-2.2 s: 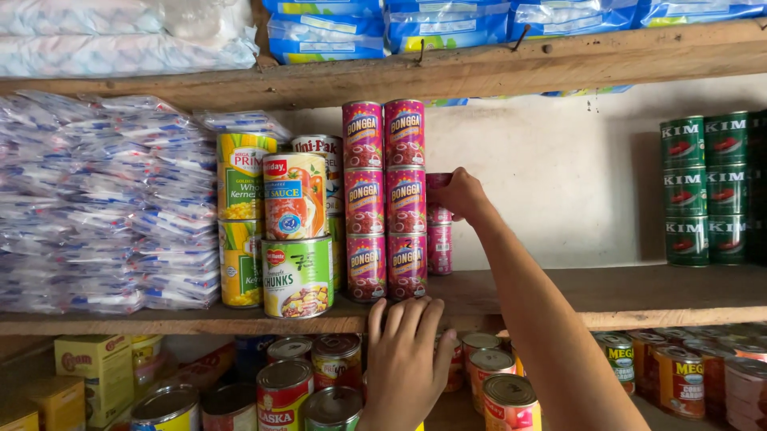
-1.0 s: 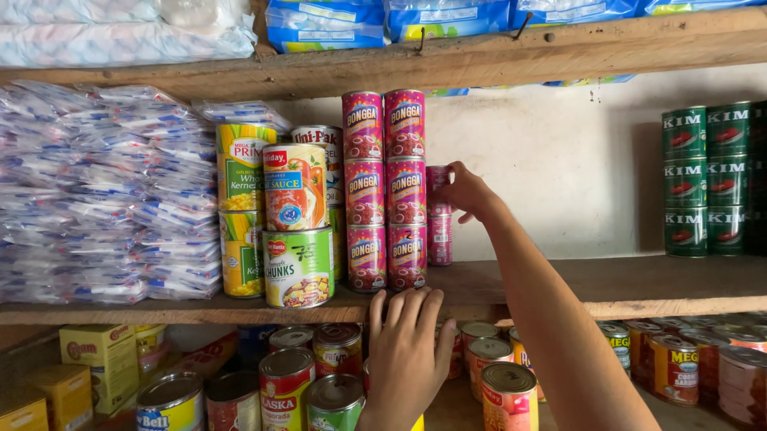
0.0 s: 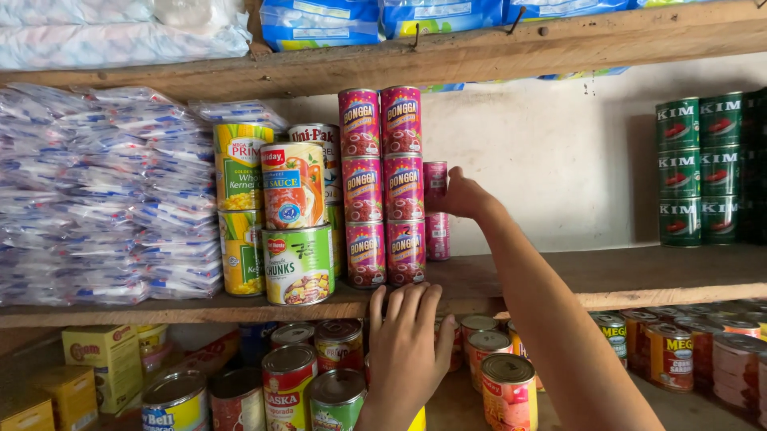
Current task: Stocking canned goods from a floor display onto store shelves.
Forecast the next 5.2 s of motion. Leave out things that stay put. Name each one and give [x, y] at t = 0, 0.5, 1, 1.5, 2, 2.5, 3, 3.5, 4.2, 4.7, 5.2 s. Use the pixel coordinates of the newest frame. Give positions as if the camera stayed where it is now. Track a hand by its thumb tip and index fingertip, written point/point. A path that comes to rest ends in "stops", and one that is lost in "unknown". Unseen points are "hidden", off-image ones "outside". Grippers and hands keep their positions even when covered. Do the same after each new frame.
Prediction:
pink Bongga can: [435, 186] [435, 184] [434, 185] [435, 184] [434, 183] [438, 183] [436, 183] [435, 184] [440, 213] hidden hidden
left hand: [450, 316]/[435, 287] [452, 319]/[437, 286] [455, 320]/[436, 285] [458, 322]/[435, 286] [462, 328]/[435, 287] [461, 328]/[434, 286] [465, 326]/[436, 286] [462, 327]/[435, 286] [459, 345]/[439, 287] outside unknown
right hand: [418, 208]/[456, 183] [419, 214]/[443, 213] [427, 196]/[447, 192] [425, 192]/[431, 164] [427, 191]/[430, 166] [426, 195]/[449, 157] [432, 215]/[447, 186] [426, 213]/[449, 189] [524, 290]/[551, 252] outside unknown

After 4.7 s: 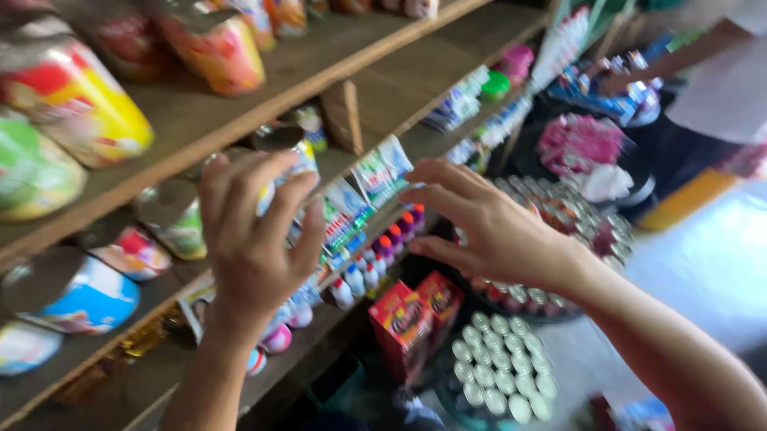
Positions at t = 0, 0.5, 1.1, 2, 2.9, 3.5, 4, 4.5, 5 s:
left hand: [309, 193]/[304, 176] [515, 389]/[517, 372] outside/[722, 430] [702, 326]/[700, 319] [594, 236]/[591, 238] [648, 229]/[637, 222] [648, 235]/[634, 230] [656, 235]/[645, 232] [661, 235]/[649, 232]
right hand: [416, 246]/[406, 196] [606, 423]/[595, 396] outside outside/[765, 358] [653, 206]/[644, 202] [637, 221]/[611, 208] [634, 220]/[611, 212] [609, 217]/[587, 204] [602, 211]/[581, 206]

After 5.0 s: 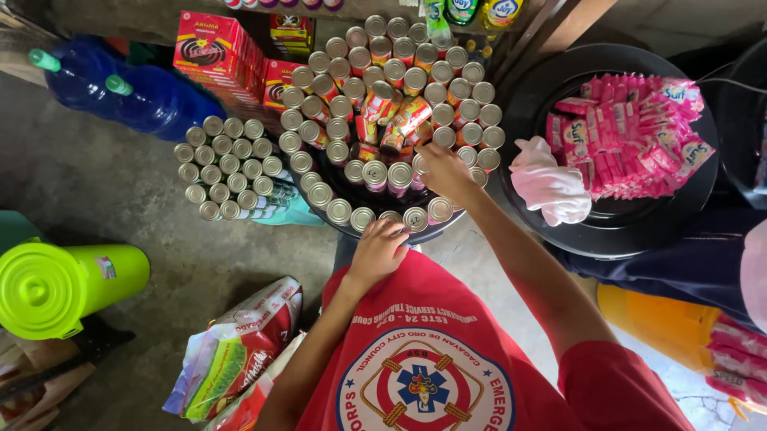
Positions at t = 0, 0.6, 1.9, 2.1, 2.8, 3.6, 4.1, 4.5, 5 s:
pink Bongga can: [423, 169] [412, 187] [194, 210] [131, 231] outside [46, 269] outside outside outside
left hand: [405, 248]/[407, 235] [410, 224]/[389, 189] [157, 241]/[187, 227] [97, 263]/[129, 246] [220, 413]/[217, 427] [219, 424]/outside unknown
right hand: [426, 177]/[416, 148] [417, 190]/[415, 147] [111, 166]/[131, 198] [36, 173]/[42, 217] outside outside outside outside outside

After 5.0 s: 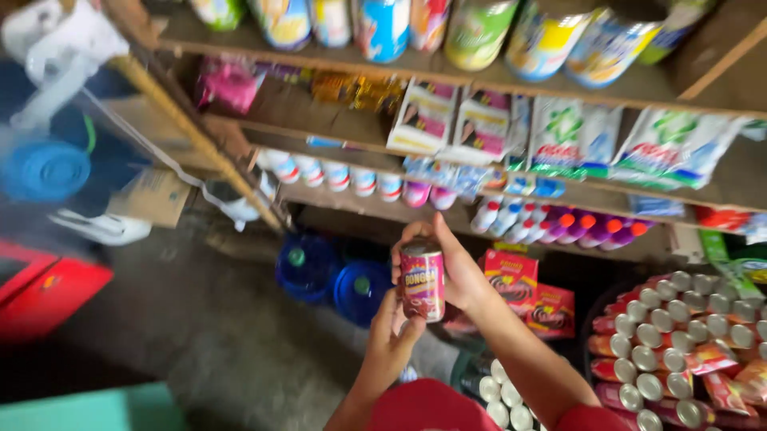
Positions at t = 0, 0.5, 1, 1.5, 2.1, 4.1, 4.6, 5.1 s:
pink Bongga can: [422, 281] [466, 167] [531, 87] outside hidden outside stops
left hand: [419, 317]/[415, 290] [436, 196]/[458, 188] [484, 115]/[520, 98] [603, 27]/outside outside unknown
right hand: [441, 216]/[408, 241] [486, 155]/[475, 95] [569, 68]/outside outside unknown

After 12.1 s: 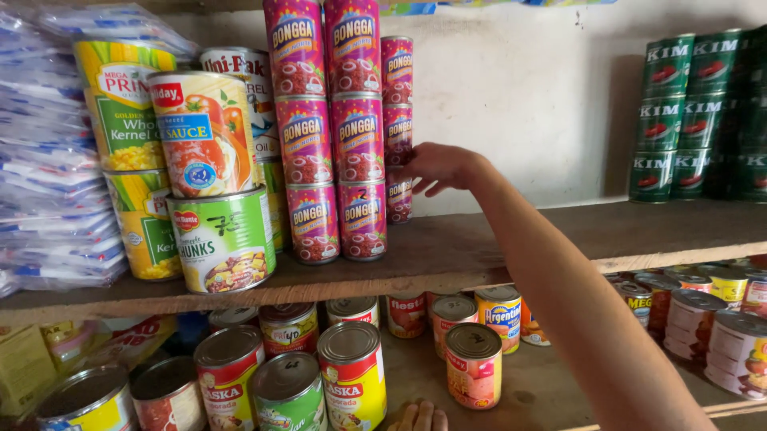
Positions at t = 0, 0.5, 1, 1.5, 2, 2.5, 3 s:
right hand: [391, 175]/[390, 175] [394, 179]/[396, 179] [438, 189]/[468, 190] [515, 316]/[525, 282] outside unknown

